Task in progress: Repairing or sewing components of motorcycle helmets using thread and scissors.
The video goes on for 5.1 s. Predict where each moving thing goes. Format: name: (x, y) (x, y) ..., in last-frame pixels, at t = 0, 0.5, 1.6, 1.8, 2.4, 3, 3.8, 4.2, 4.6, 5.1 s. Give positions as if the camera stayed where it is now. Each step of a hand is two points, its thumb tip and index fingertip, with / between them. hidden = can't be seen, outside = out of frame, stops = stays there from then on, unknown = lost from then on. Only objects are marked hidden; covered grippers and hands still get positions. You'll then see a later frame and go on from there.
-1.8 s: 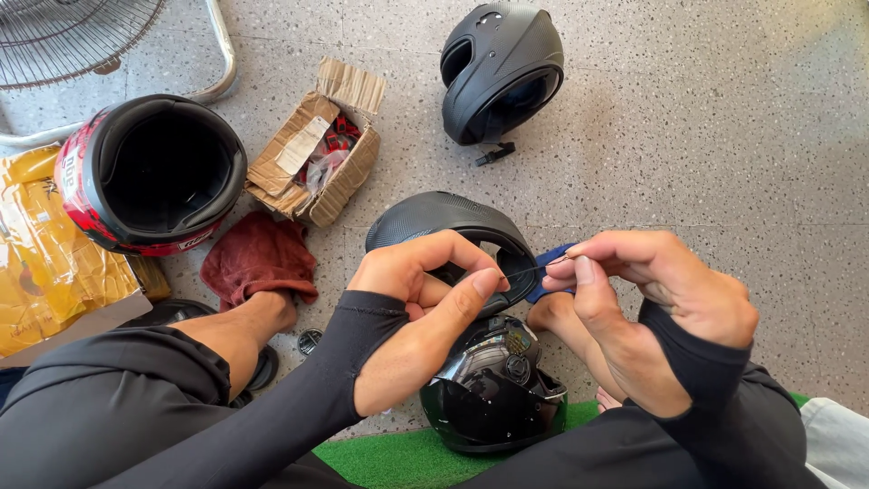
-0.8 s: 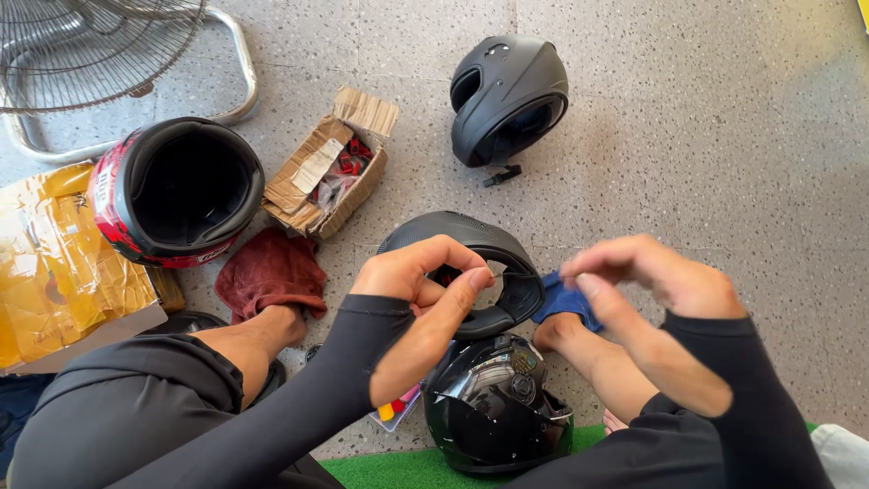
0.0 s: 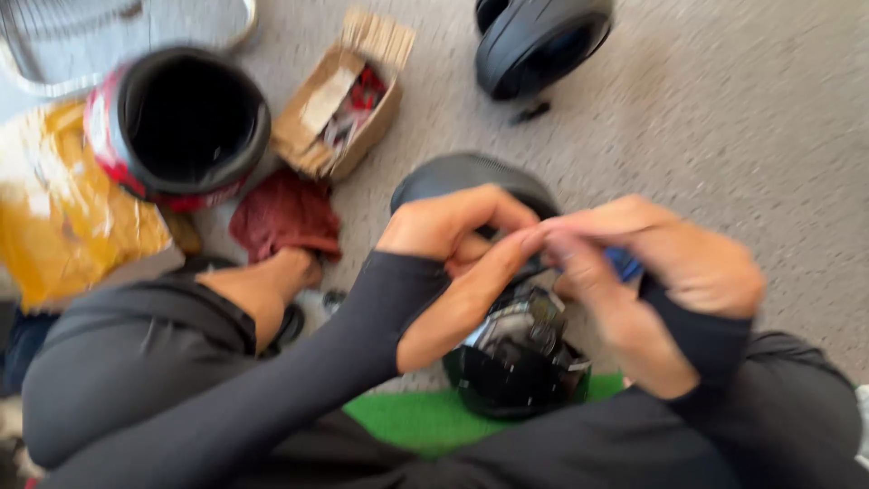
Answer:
small black thread snips: hidden hidden hidden hidden (564, 340) hidden hidden hidden (688, 321) (446, 318)
thin black sewing thread: hidden hidden hidden hidden hidden (596, 249) (587, 268) (588, 265) hidden hidden
left hand: (529, 239)/(530, 248) (541, 237)/(537, 236) (450, 147)/(468, 152) (444, 153)/(462, 153) (433, 170)/(447, 174) (563, 243)/(572, 240) (574, 273)/(573, 270) (579, 277)/(581, 274) (529, 220)/(531, 223) (351, 89)/(363, 92)
right hand: (558, 255)/(549, 240) (626, 206)/(619, 213) (422, 315)/(420, 310) (422, 312)/(418, 309) (590, 284)/(552, 239) (626, 287)/(617, 230) (599, 302)/(590, 248) (603, 297)/(586, 255) (643, 249)/(632, 211) (423, 347)/(428, 333)

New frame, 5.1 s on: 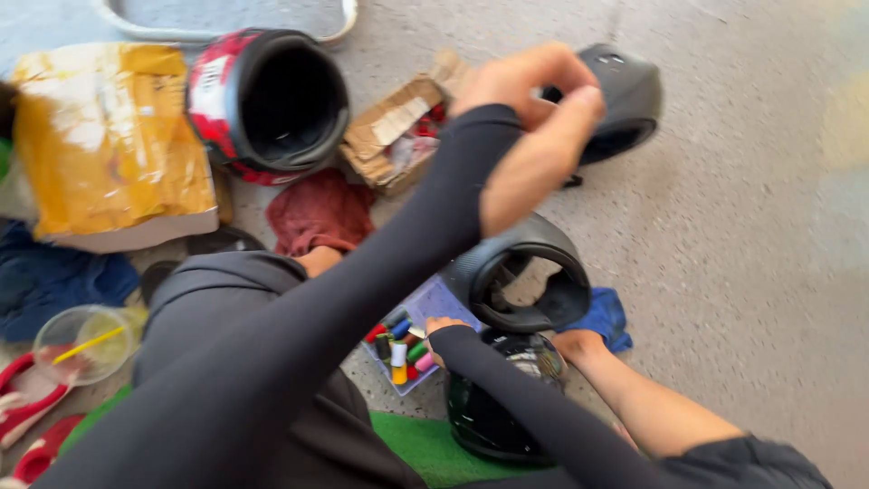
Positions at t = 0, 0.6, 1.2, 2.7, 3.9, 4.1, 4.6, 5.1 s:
carbon-pattern black helmet: (516, 272) (516, 272) (524, 272) (546, 231) (456, 263) (451, 259) (499, 257) (496, 268)
small black thread snips: (523, 298) (430, 310) (426, 317) stops
left hand: (590, 96)/(589, 100) (589, 90)/(582, 98) (618, 114)/(605, 116) (486, 285)/(494, 284) (481, 197)/(493, 197) (484, 194)/(488, 202) (444, 253)/(436, 263) (463, 251)/(453, 261)
right hand: (427, 345)/(433, 334) (430, 324)/(433, 319) (496, 279)/(504, 262) (519, 264)/(515, 261) (495, 262)/(491, 247) (509, 241)/(502, 233) (562, 228)/(558, 221) (543, 233)/(540, 224)

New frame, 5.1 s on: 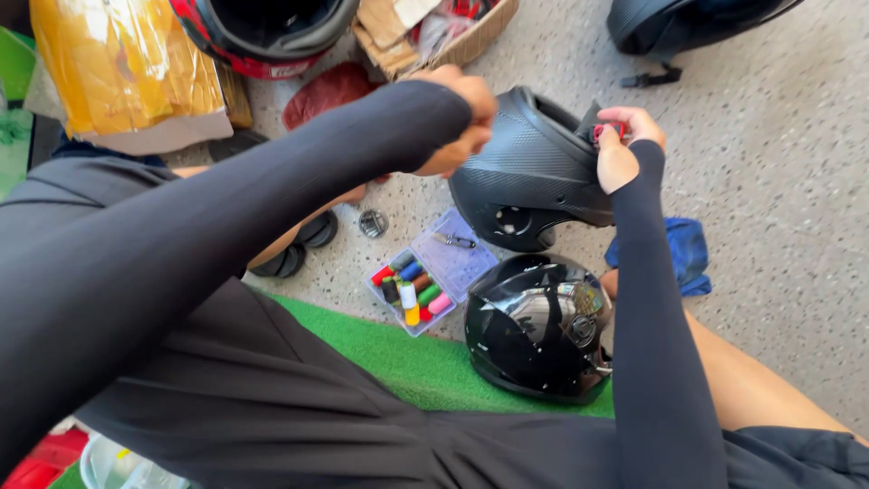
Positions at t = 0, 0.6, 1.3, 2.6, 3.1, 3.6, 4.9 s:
carbon-pattern black helmet: (530, 170) (575, 151) (575, 151) (575, 151) (575, 151) (594, 173) (507, 203)
small black thread snips: (455, 240) hidden hidden hidden (599, 47) (592, 26) (428, 170)
left hand: (480, 141)/(467, 156) (450, 138)/(442, 137) (349, 164)/(345, 163) (386, 118)/(366, 109) (575, 83)/(519, 66) (630, 73)/(652, 73) (462, 168)/(443, 155)
right hand: (609, 130)/(605, 118) (643, 208)/(628, 195) (604, 203)/(578, 198) (450, 212)/(454, 211) (627, 55)/(623, 68) (627, 180)/(670, 134) (499, 215)/(483, 186)

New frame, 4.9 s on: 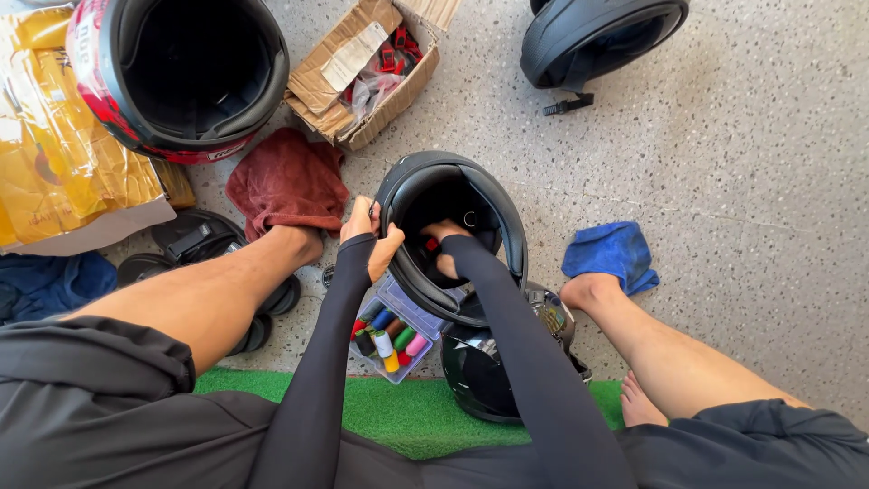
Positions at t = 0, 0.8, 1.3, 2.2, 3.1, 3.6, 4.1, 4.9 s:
carbon-pattern black helmet: (451, 238) (459, 237) (466, 232) (464, 230) (462, 232) (464, 233) (461, 234) (468, 231)
small black thread snips: (372, 217) (414, 251) (442, 274) (442, 277) (437, 273) (437, 275) (437, 276) (445, 266)
left hand: (394, 225)/(372, 217) (406, 269)/(422, 288) (439, 280)/(450, 300) (433, 275)/(449, 292) (437, 281)/(428, 295) (426, 281)/(430, 302) (429, 286)/(439, 313) (435, 270)/(433, 298)
right hand: (444, 253)/(424, 227) (456, 275)/(461, 257) (470, 269)/(464, 255) (474, 261)/(465, 252) (467, 271)/(463, 258) (465, 273)/(463, 261) (464, 277)/(456, 263) (464, 267)/(462, 263)

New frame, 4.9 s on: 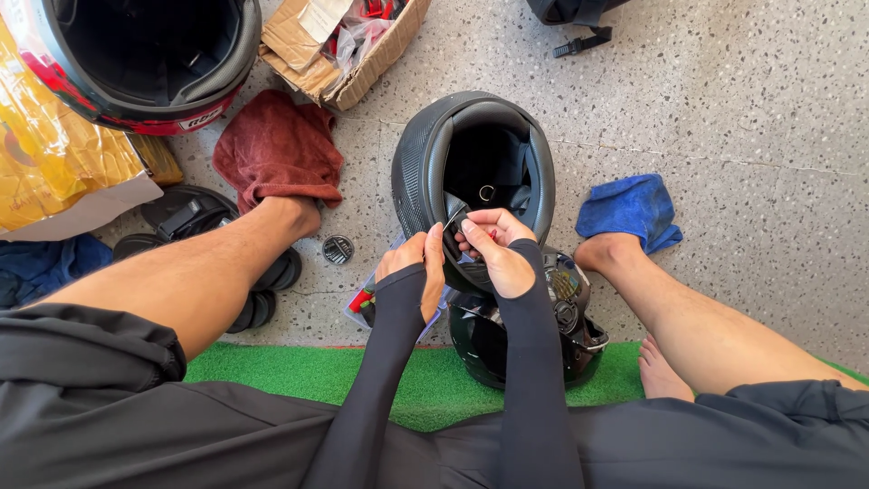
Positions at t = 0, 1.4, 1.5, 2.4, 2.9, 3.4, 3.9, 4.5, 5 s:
left hand: (436, 228)/(434, 259) (436, 227)/(434, 244) (443, 229)/(434, 247) (441, 227)/(439, 242) (440, 221)/(446, 263) (442, 219)/(451, 262) (440, 219)/(451, 262) (441, 220)/(436, 243) (445, 219)/(429, 243)
right hand: (469, 226)/(467, 221) (466, 227)/(469, 225) (468, 223)/(471, 220) (476, 219)/(479, 214) (478, 219)/(483, 199) (475, 217)/(478, 201) (471, 219)/(474, 201) (469, 217)/(468, 203) (473, 217)/(486, 200)

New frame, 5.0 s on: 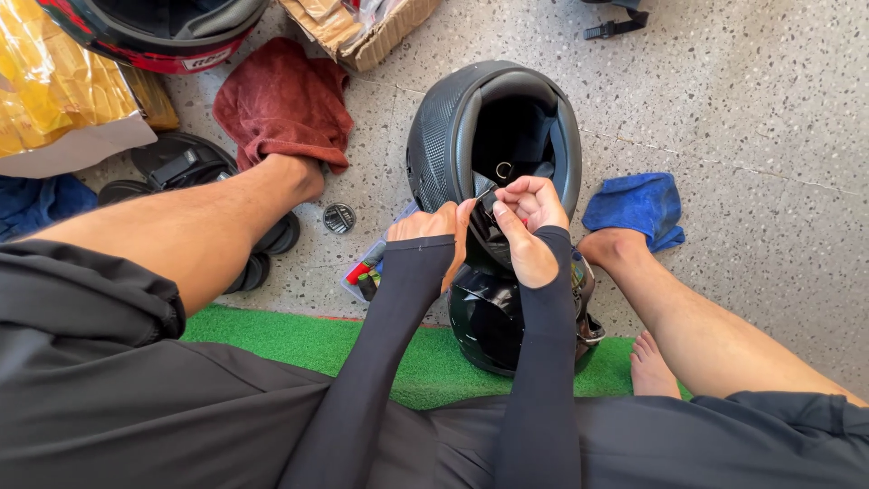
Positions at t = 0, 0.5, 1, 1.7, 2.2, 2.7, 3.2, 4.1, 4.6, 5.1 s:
left hand: (471, 204)/(449, 228) (465, 201)/(453, 226) (465, 213)/(463, 254) (461, 208)/(466, 253) (467, 217)/(461, 260) (473, 212)/(467, 253) (464, 212)/(467, 258) (473, 205)/(482, 256) (474, 201)/(483, 244) (473, 202)/(478, 244)
right hand: (498, 205)/(513, 189) (495, 213)/(512, 189) (495, 214)/(511, 194) (493, 216)/(507, 196) (500, 212)/(515, 196) (498, 215)/(514, 197) (497, 213)/(506, 193) (495, 208)/(503, 202) (489, 213)/(495, 204) (487, 215)/(494, 205)

